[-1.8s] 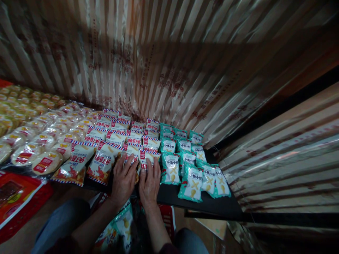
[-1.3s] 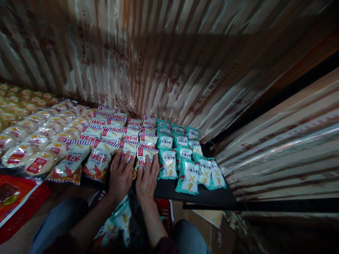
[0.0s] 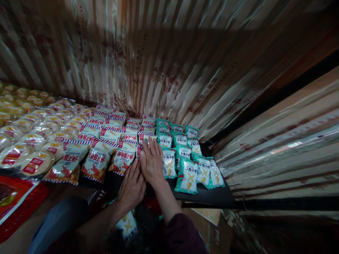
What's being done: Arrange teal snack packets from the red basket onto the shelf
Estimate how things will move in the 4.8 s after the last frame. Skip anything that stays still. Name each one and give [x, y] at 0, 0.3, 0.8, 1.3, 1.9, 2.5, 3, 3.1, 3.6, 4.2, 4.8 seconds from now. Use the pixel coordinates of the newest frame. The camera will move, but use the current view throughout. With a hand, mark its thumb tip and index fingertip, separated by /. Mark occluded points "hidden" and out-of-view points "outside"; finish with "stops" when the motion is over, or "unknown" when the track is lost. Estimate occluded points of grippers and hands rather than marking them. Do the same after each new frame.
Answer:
left hand: [142, 180]/[147, 165] [143, 180]/[147, 168] [145, 181]/[147, 167] [144, 180]/[147, 166] [143, 179]/[146, 165] [109, 173]/[114, 162] [106, 165]/[108, 154] [106, 164]/[108, 154] [107, 162]/[109, 151] [109, 162]/[110, 150] [111, 164]/[114, 151]
right hand: [143, 152]/[143, 142] [139, 147]/[141, 137] [139, 146]/[142, 138] [139, 146]/[142, 138] [139, 148]/[139, 139] [125, 168]/[123, 155] [116, 169]/[117, 154] [117, 170]/[117, 154] [117, 169]/[117, 154] [117, 169]/[116, 155] [120, 169]/[118, 154]

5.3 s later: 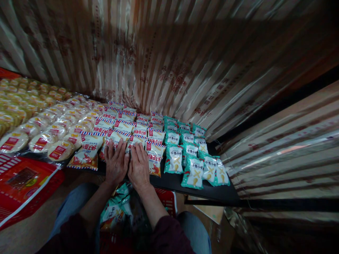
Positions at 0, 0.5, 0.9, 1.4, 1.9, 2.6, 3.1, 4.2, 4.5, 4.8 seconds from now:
left hand: [127, 155]/[127, 142] [127, 154]/[128, 142] [126, 155]/[128, 144] [94, 155]/[90, 144] [96, 152]/[86, 142] [98, 147]/[97, 138] [102, 148]/[100, 136] [104, 147]/[103, 138] [106, 147]/[101, 138] [109, 150]/[106, 139]
right hand: [132, 158]/[132, 147] [131, 156]/[131, 146] [131, 157]/[131, 146] [126, 160]/[124, 147] [123, 161]/[120, 150] [122, 161]/[118, 152] [122, 157]/[120, 146] [119, 154]/[117, 143] stops

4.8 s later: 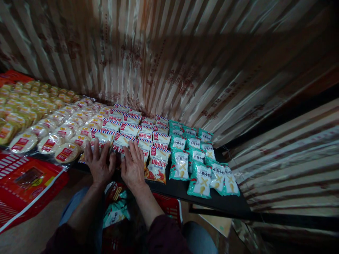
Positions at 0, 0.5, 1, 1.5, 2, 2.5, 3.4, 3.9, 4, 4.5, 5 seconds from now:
teal snack packet: hidden hidden hidden hidden hidden hidden [131, 231] [131, 230] [132, 228] [135, 229] [138, 226]
left hand: [114, 154]/[111, 143] [131, 169]/[137, 159] [140, 172]/[144, 161] [140, 173]/[144, 161] [139, 178]/[144, 166] [145, 223]/[154, 212] [131, 211]/[132, 201] [132, 206]/[137, 201] [132, 203]/[138, 200] [137, 197]/[139, 194] [141, 201]/[138, 202]
right hand: [125, 159]/[124, 147] [140, 169]/[138, 156] [148, 172]/[150, 160] [152, 175]/[155, 161] [152, 178]/[156, 164] [148, 220]/[146, 201] [138, 226]/[136, 213] unknown

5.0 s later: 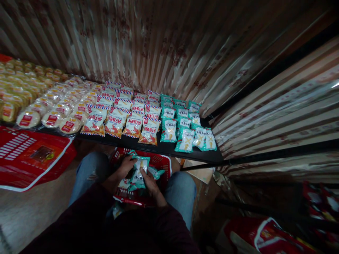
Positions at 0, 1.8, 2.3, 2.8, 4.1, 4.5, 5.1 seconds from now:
teal snack packet: [139, 174] [137, 181] [140, 172] [141, 175] [147, 174] [148, 168] [159, 164]
left hand: [140, 159]/[138, 160] [144, 177]/[143, 172] [145, 164]/[142, 165] [148, 168]/[146, 166] [150, 172]/[150, 166] [150, 168]/[148, 161] [157, 164]/[158, 158]
right hand: [142, 167]/[139, 166] [145, 167]/[146, 166] [151, 164]/[148, 165] unknown

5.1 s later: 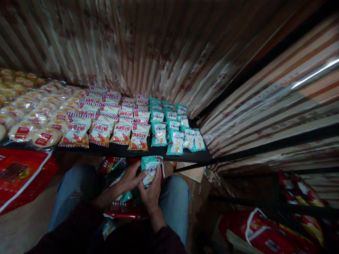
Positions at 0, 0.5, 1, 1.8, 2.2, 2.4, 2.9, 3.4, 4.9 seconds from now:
teal snack packet: [150, 171] [160, 158] [165, 141] [162, 142] [161, 140] stops
left hand: [148, 172]/[149, 164] [152, 170]/[152, 152] [149, 153]/[156, 144] [151, 150]/[156, 141] [154, 151]/[156, 139] [155, 151]/[157, 139] [155, 151]/[159, 139] [156, 151]/[159, 139] [156, 152]/[159, 143]
right hand: [142, 178]/[158, 167] [153, 164]/[169, 155] [156, 146]/[172, 140] [158, 149]/[167, 140] [158, 146]/[169, 137] [159, 144]/[169, 135] [161, 142]/[170, 134] [160, 143]/[169, 134] [161, 145]/[169, 136]

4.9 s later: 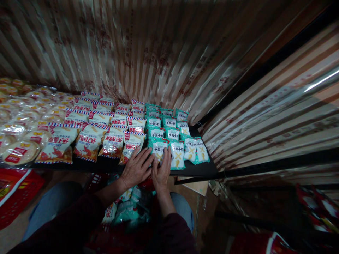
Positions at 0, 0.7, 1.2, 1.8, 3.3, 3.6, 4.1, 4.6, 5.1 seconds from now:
right hand: [157, 158]/[165, 148] [156, 157]/[166, 146] [156, 158]/[166, 148] [156, 157]/[165, 146] [166, 159]/[173, 148] [158, 159]/[162, 147] [157, 157]/[161, 146] [157, 156]/[162, 145] [155, 159]/[161, 148]

